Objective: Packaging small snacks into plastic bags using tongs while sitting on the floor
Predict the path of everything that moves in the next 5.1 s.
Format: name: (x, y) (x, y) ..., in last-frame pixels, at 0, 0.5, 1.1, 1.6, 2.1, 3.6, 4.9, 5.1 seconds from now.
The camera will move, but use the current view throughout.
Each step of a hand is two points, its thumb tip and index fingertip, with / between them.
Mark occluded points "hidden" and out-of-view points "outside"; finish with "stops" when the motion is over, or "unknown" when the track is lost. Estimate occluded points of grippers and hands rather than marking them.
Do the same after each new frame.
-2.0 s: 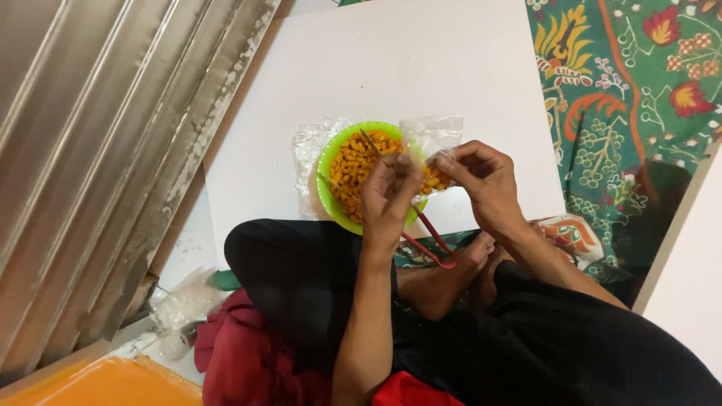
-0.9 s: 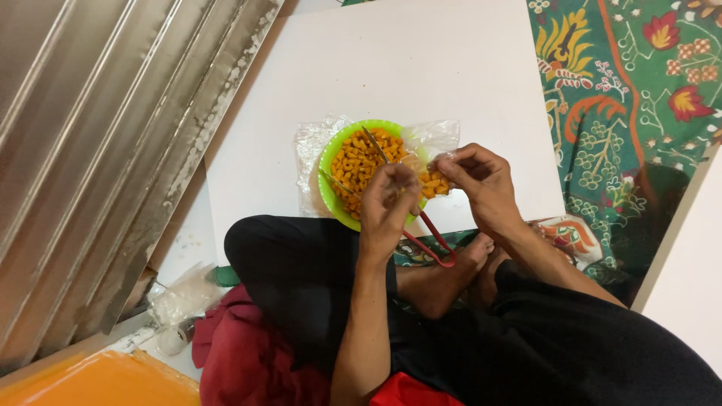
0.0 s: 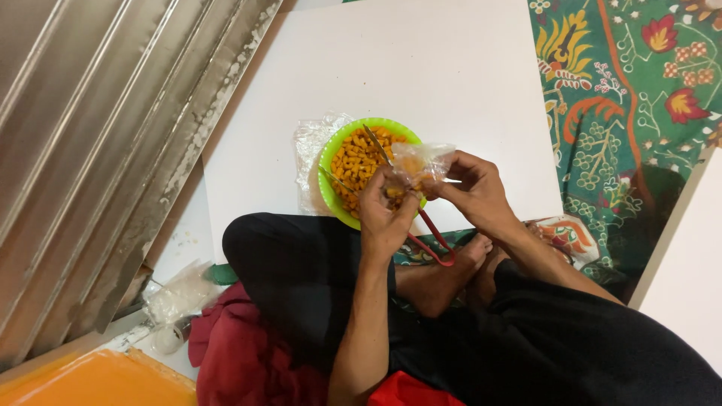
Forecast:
small clear plastic bag of snacks: (419, 168) (418, 176) (412, 171) (415, 172) (423, 170) (418, 165) (414, 167) (405, 163)
left hand: (416, 193)/(407, 182) (410, 197)/(404, 187) (407, 186)/(407, 189) (409, 186)/(405, 185) (413, 182)/(405, 180) (413, 177)/(400, 175) (413, 180)/(405, 185) (405, 175)/(403, 183)
right hand: (423, 186)/(427, 174) (420, 186)/(424, 179) (419, 197)/(419, 182) (426, 178)/(423, 172) (434, 173)/(431, 175) (427, 180)/(424, 177) (428, 177)/(425, 169) (423, 182)/(417, 174)

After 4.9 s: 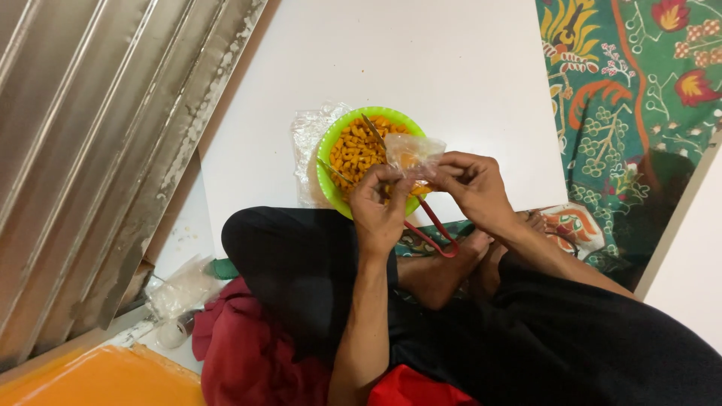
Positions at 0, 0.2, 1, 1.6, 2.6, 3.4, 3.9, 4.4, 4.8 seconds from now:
small clear plastic bag of snacks: (414, 162) (404, 158) (403, 159) (415, 155) (420, 153) (403, 155) (410, 157) (412, 158) (398, 162)

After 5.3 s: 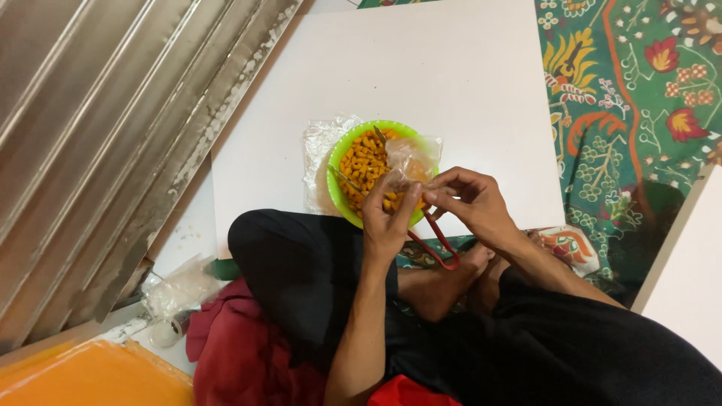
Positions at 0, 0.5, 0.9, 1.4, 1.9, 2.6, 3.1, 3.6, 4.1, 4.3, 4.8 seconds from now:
small clear plastic bag of snacks: (413, 169) (411, 176) (421, 173) (425, 169) (429, 168) (422, 172) (419, 173) (425, 177) (418, 181) (417, 183) (419, 191)
left hand: (419, 184)/(415, 194) (423, 194)/(417, 195) (416, 193)/(415, 199) (402, 186)/(413, 185) (400, 188)/(411, 181) (417, 188)/(419, 190) (417, 195)/(412, 197) (426, 199)/(400, 164) (414, 196)/(412, 182) (417, 190)/(407, 168) (426, 199)/(420, 192)
right hand: (430, 197)/(430, 188) (431, 192)/(433, 190) (434, 194)/(439, 194) (443, 174)/(441, 177) (449, 170)/(446, 173) (442, 178)/(440, 177) (426, 198)/(423, 194) (426, 196)/(425, 185) (423, 204)/(423, 197) stops

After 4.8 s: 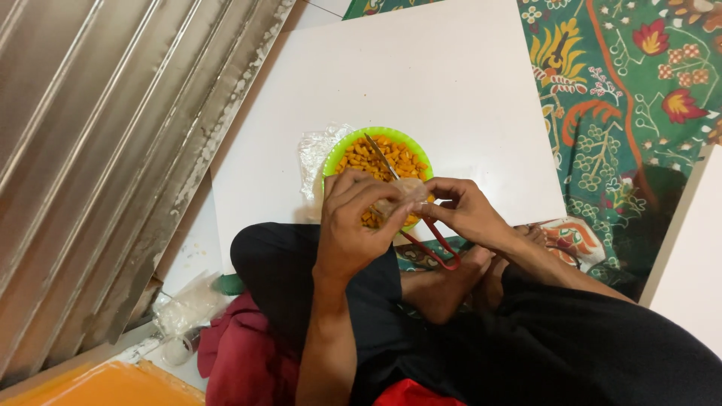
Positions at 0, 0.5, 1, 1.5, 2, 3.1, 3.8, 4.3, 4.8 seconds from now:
small clear plastic bag of snacks: (407, 197) (408, 207) (408, 192) (418, 192) (423, 190) (415, 191) (425, 188) (425, 189) (433, 192)
left hand: (411, 206)/(405, 199) (387, 212)/(399, 201) (384, 202)/(387, 170) (402, 195)/(412, 171) (407, 188)/(417, 180) (410, 212)/(405, 195) (418, 201)/(408, 200) (433, 198)/(411, 193) (430, 205)/(424, 201)
right hand: (418, 210)/(415, 204) (419, 209)/(413, 194) (429, 187)/(420, 166) (429, 184)/(420, 169) (433, 185)/(428, 167) (408, 209)/(413, 172) (430, 199)/(429, 163) (438, 190)/(425, 165) (436, 186)/(427, 164)

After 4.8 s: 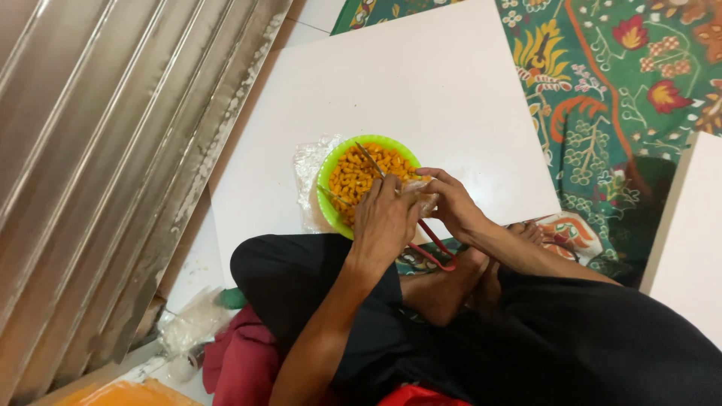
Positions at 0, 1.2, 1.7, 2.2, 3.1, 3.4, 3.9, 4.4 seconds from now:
small clear plastic bag of snacks: (420, 194) (417, 192) (416, 196) (416, 191) (435, 176) (430, 183) (449, 158) (435, 174)
metal tongs with red handle: (398, 220) (398, 220) (398, 220) (398, 220) (398, 220) (398, 220) (404, 220) (322, 206)
left hand: (417, 207)/(412, 204) (425, 205)/(420, 193) (422, 209)/(407, 209) (414, 198)/(408, 193) (383, 239)/(390, 190) (399, 232)/(419, 215) (389, 208)/(405, 198) (372, 203)/(344, 170)
right hand: (422, 188)/(414, 167) (419, 202)/(413, 173) (428, 203)/(415, 175) (424, 205)/(410, 175) (472, 142)/(430, 151) (447, 162)/(425, 158) (456, 170)/(450, 165) (448, 168)/(436, 145)

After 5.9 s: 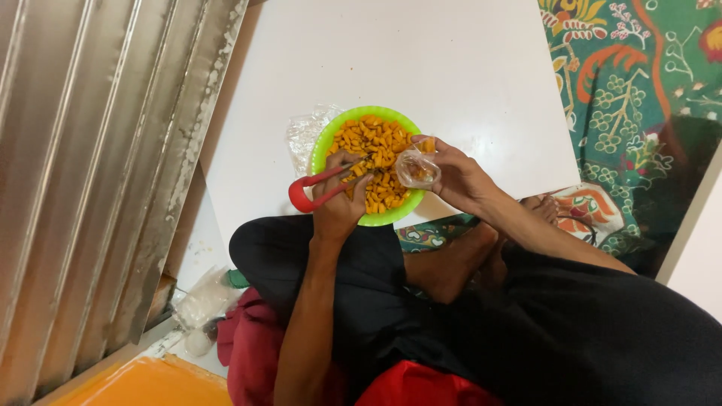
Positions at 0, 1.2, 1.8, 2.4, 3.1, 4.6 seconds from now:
small clear plastic bag of snacks: (419, 166) (414, 163) (406, 170) (419, 165) (432, 153) (419, 166)
metal tongs with red handle: (335, 180) (271, 190) (315, 186) (277, 222) (338, 180) (341, 224)
left hand: (370, 172)/(351, 158) (361, 172)/(321, 166) (389, 177)/(356, 168) (365, 182)/(312, 170) (383, 172)/(361, 160) (419, 188)/(390, 173)
right hand: (434, 155)/(414, 136) (423, 150)/(413, 136) (417, 154)/(402, 144) (426, 141)/(402, 141) (440, 124)/(422, 131) (430, 138)/(405, 148)

